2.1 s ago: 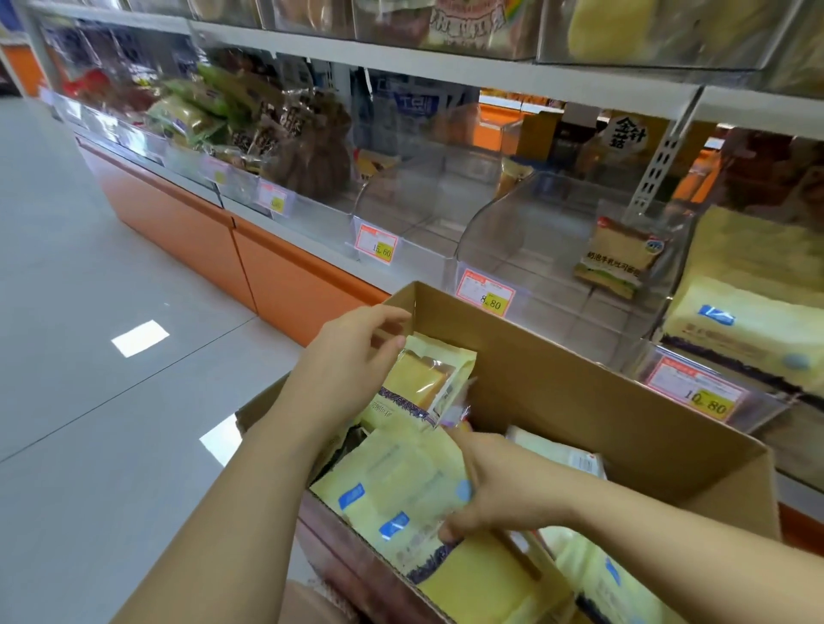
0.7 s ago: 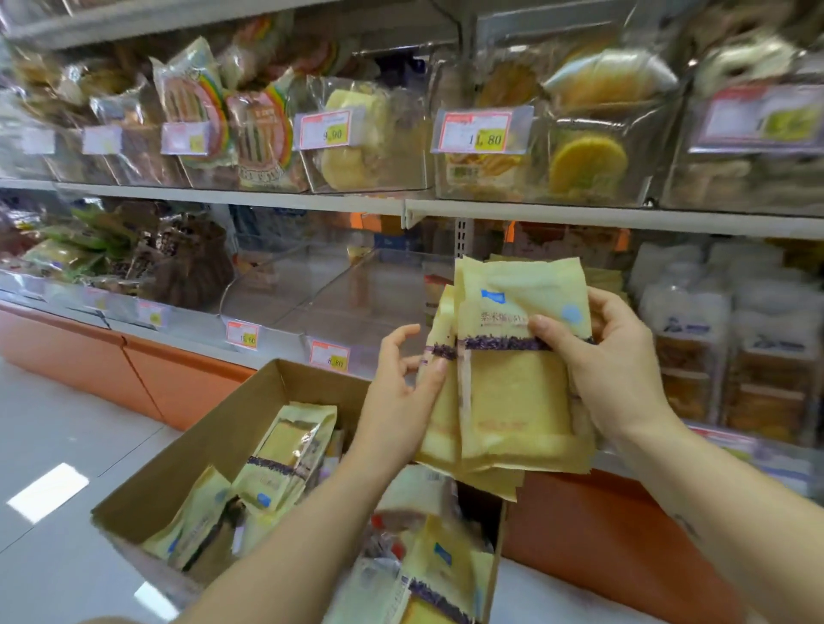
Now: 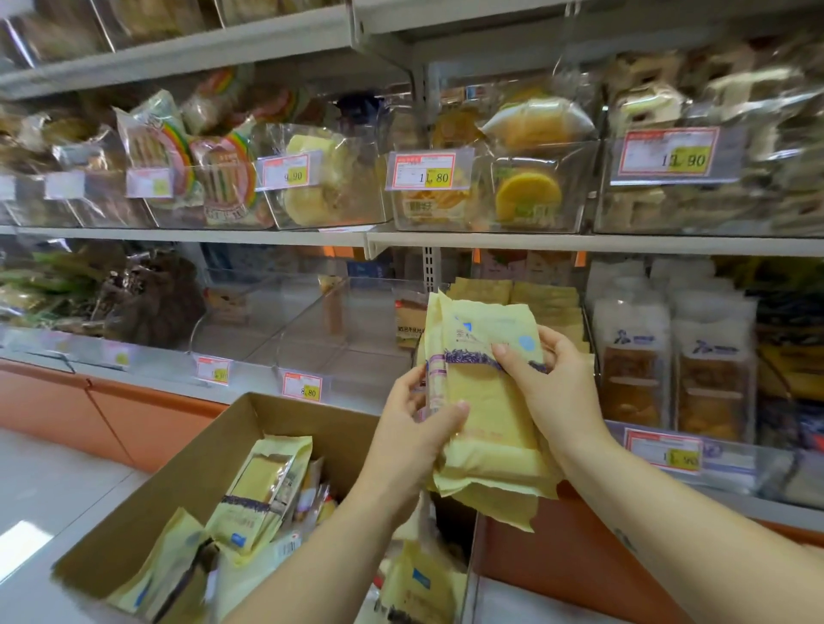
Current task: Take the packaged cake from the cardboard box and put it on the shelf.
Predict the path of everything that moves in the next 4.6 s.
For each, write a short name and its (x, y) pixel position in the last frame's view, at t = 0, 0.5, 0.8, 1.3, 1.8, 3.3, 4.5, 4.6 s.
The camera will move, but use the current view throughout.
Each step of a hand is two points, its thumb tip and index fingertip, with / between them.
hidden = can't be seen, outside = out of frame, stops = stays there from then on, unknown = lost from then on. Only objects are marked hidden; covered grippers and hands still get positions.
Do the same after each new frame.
yellow packaged cake: (489, 392) (500, 330) (513, 328) (564, 303) (548, 306) (529, 312) stops
yellow packaged cake: (463, 418) (489, 367) (492, 364) (475, 302) (480, 298) (464, 298) stops
yellow packaged cake: (260, 491) (260, 491) (260, 491) (260, 491) (260, 491) (260, 491) (282, 529) (293, 530)
yellow packaged cake: (165, 569) (165, 569) (165, 569) hidden hidden hidden (156, 547) (157, 539)
left hand: (466, 404)/(438, 364) (464, 325)/(446, 306) (471, 355)/(473, 331) (442, 311)/(444, 291) (462, 299)/(458, 285) (214, 445)/(226, 432) (120, 542)/(162, 533) (133, 516)/(173, 499)
right hand: (493, 340)/(524, 320) (540, 349)/(544, 322) (550, 354)/(548, 316) (585, 311)/(597, 291) (553, 326)/(557, 298) (332, 441)/(326, 432) (281, 528)/(273, 503) (305, 519)/(294, 469)

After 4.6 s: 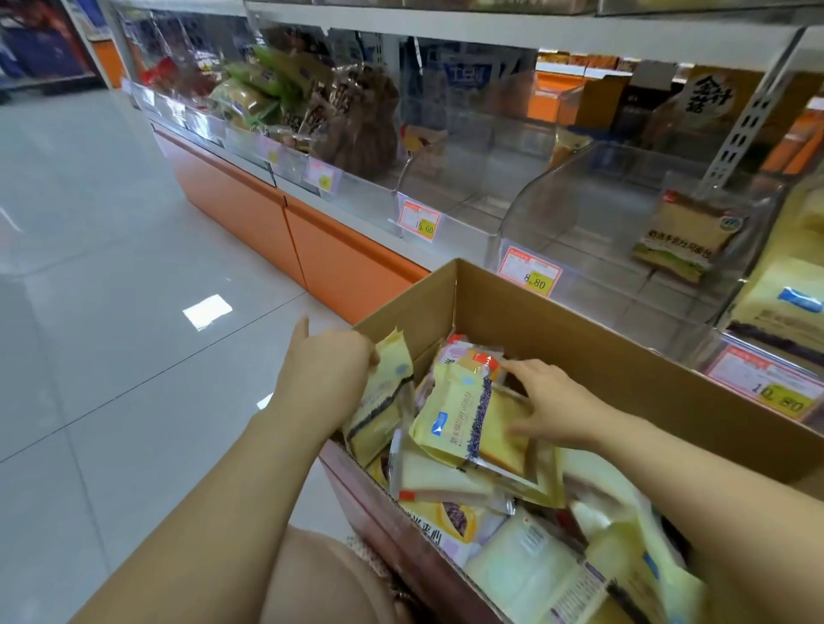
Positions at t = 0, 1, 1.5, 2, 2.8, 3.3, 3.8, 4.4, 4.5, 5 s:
yellow packaged cake: (479, 427) outside outside outside outside outside outside outside stops
yellow packaged cake: (380, 396) outside outside outside outside outside outside outside stops
yellow packaged cake: (633, 582) (633, 582) (633, 582) (633, 582) (633, 582) (633, 582) (633, 582) (633, 582) (633, 582) outside
left hand: (345, 355)/(378, 350) (778, 173)/(754, 188) outside outside outside outside outside (733, 364)/(711, 335) (614, 367)/(622, 339) (500, 403)/(507, 378)
right hand: (502, 425)/(493, 364) outside outside outside outside outside outside outside (755, 453)/(731, 410) (631, 596)/(592, 547)

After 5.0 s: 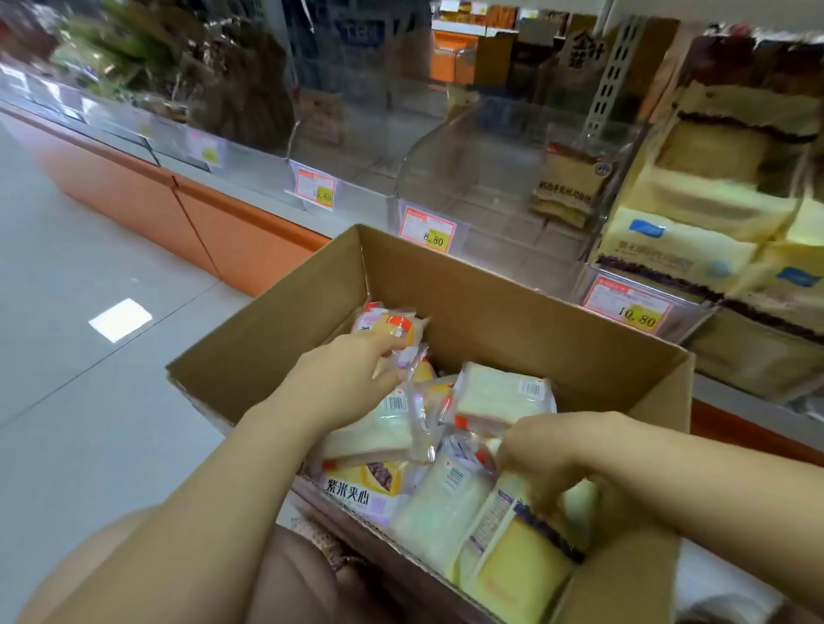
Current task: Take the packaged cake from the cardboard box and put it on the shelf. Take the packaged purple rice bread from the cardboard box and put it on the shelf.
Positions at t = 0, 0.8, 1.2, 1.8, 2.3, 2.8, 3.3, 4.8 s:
yellow packaged cake: (525, 551) (639, 333) outside outside outside outside outside outside
left hand: (404, 360)/(412, 335) (555, 326)/(565, 289) (767, 232)/(726, 205) outside outside outside (705, 226)/(713, 187) (383, 352)/(415, 305)
right hand: (534, 508)/(504, 475) (649, 262)/(651, 181) outside outside outside outside outside (479, 353)/(466, 348)

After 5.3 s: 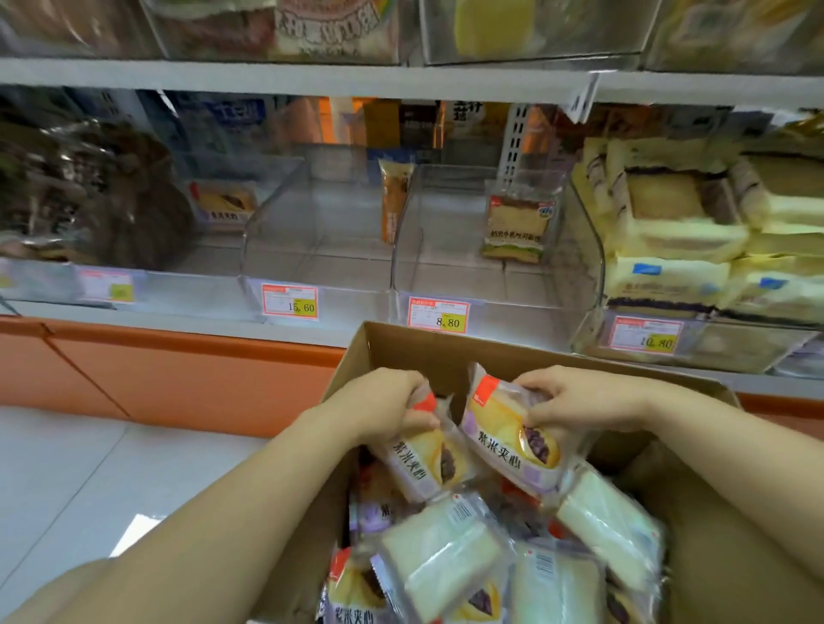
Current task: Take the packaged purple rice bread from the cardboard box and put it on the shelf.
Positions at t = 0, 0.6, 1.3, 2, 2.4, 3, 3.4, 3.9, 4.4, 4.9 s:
purple rice bread pack: (425, 453) (456, 378) (397, 330) (409, 285) (435, 249) (451, 207) (438, 201) (235, 214) outside (159, 192)
purple rice bread pack: (515, 434) (561, 330) (475, 328) (466, 309) (486, 284) (481, 248) (469, 241) (271, 254) (70, 255) (189, 213)
left hand: (438, 421)/(407, 403) (441, 303)/(420, 338) (421, 266)/(452, 312) (431, 310)/(424, 225) (466, 294)/(424, 184) (453, 260)/(438, 167) (440, 259)/(427, 169) (219, 269)/(196, 206) outside (141, 218)/(114, 164)
right hand: (520, 420)/(504, 413) (596, 328)/(572, 287) (490, 287)/(481, 264) (479, 365)/(438, 246) (487, 327)/(479, 251) (482, 273)/(478, 200) (455, 274)/(468, 209) (241, 309)/(253, 192) (38, 293)/(11, 192) (173, 224)/(174, 176)

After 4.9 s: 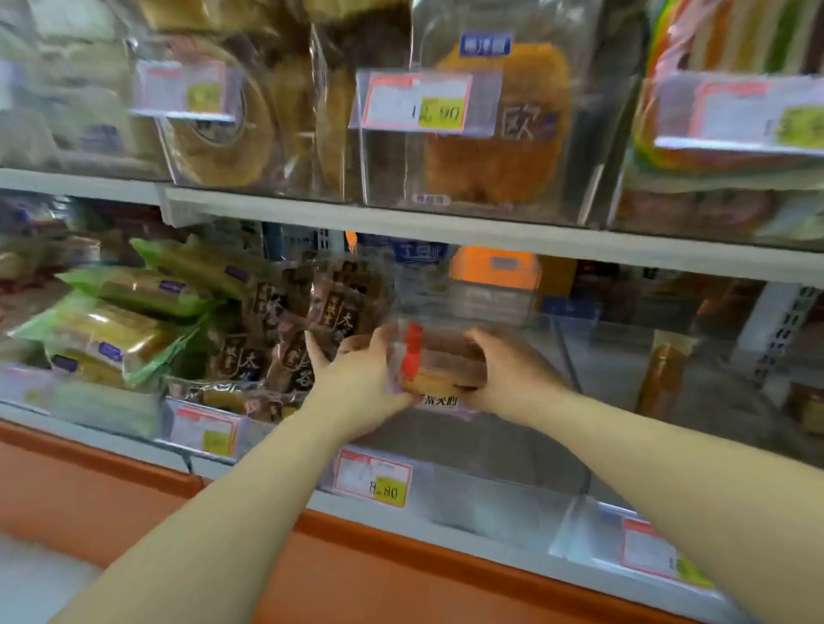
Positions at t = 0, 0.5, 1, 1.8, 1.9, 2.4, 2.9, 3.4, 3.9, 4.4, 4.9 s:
purple rice bread pack: (440, 354) (425, 355) (421, 354) hidden hidden hidden hidden hidden hidden hidden hidden
left hand: (419, 385)/(394, 316) (385, 344)/(400, 322) (379, 354)/(401, 328) (627, 454)/(649, 434) (762, 540)/(780, 507) outside outside outside outside/(755, 572) (809, 604)/(779, 535) (821, 603)/(795, 535)
right hand: (452, 395)/(454, 335) (435, 398)/(451, 345) (433, 383)/(449, 372) (722, 498)/(696, 470) outside outside outside outside outside outside outside

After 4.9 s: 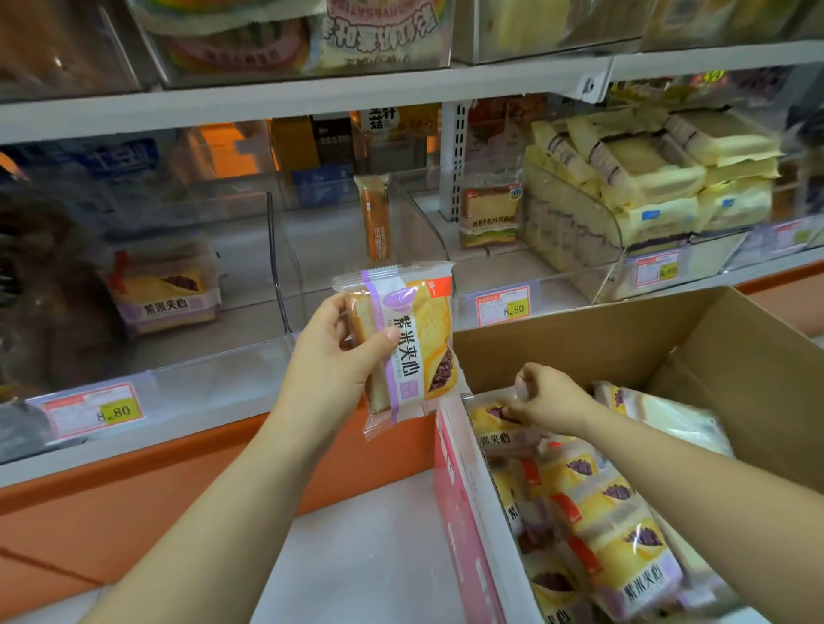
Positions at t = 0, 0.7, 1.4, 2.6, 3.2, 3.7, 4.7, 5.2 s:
purple rice bread pack: (403, 342) (306, 341) (32, 329) (128, 299) (132, 301) hidden hidden hidden
purple rice bread pack: (505, 425) (384, 280) (105, 289) (159, 323) stops
purple rice bread pack: (566, 471) (566, 471) hidden hidden hidden hidden (554, 477) (558, 394)
left hand: (393, 328)/(384, 295) (307, 299)/(297, 282) (82, 282)/(64, 264) outside outside (194, 317)/(212, 295) (475, 360)/(479, 350) (487, 367)/(486, 338)
right hand: (509, 396)/(516, 390) (450, 253)/(471, 254) (140, 285)/(198, 260) (148, 331)/(146, 258) (155, 323)/(177, 262) (262, 313)/(254, 309) (562, 467)/(534, 453) (548, 395)/(556, 378)

